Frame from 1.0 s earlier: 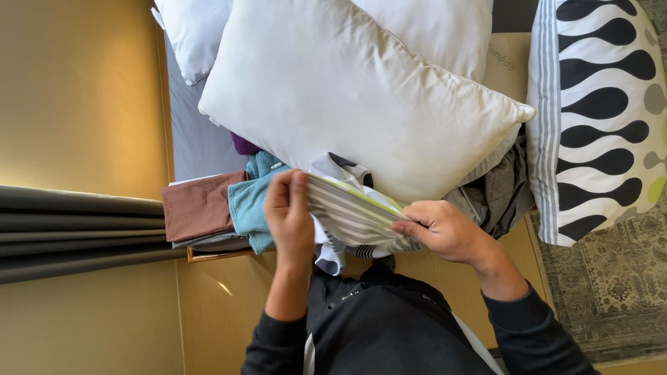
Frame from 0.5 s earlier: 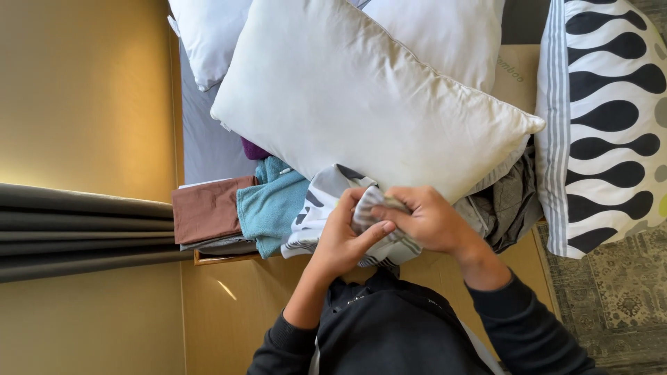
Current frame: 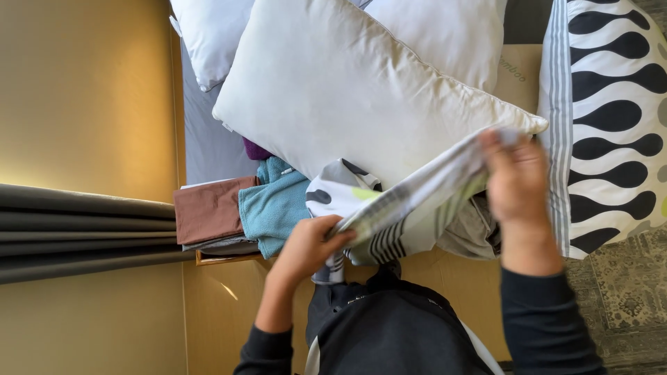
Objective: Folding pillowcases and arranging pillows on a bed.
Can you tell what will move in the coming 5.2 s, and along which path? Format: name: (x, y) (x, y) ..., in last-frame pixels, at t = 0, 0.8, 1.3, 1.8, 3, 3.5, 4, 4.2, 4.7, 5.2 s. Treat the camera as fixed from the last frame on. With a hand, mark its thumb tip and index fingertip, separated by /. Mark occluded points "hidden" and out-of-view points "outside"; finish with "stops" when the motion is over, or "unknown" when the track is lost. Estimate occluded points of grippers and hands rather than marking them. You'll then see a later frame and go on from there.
patterned pillowcase: (391, 214) (405, 196) (398, 190) (393, 190) (391, 199) (297, 214) (385, 180) (400, 177) (420, 188) (473, 183)
left hand: (356, 236)/(347, 230) (361, 194)/(352, 183) (356, 210)/(345, 202) (370, 213)/(370, 211) (329, 206)/(330, 203) (84, 200)/(98, 200) (305, 171)/(305, 169) (387, 198)/(374, 181) (409, 243)/(391, 209) (291, 213)/(295, 193)
right hand: (483, 142)/(468, 157) (399, 214)/(389, 214) (396, 203)/(383, 203) (398, 204)/(385, 201) (376, 233)/(375, 206) (457, 202)/(457, 202) (396, 192)/(408, 136) (381, 204)/(382, 198) (476, 173)/(467, 167) outside

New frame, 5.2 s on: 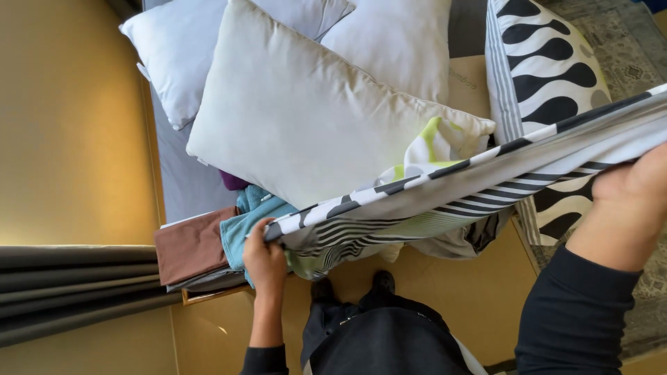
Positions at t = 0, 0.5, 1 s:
patterned pillowcase: (438, 193) (404, 197) (411, 176)
left hand: (271, 239)/(273, 219) (224, 221)/(223, 217) (337, 246)/(327, 193)
right hand: outside/(647, 87) (621, 103)/(599, 85) (337, 237)/(335, 201)

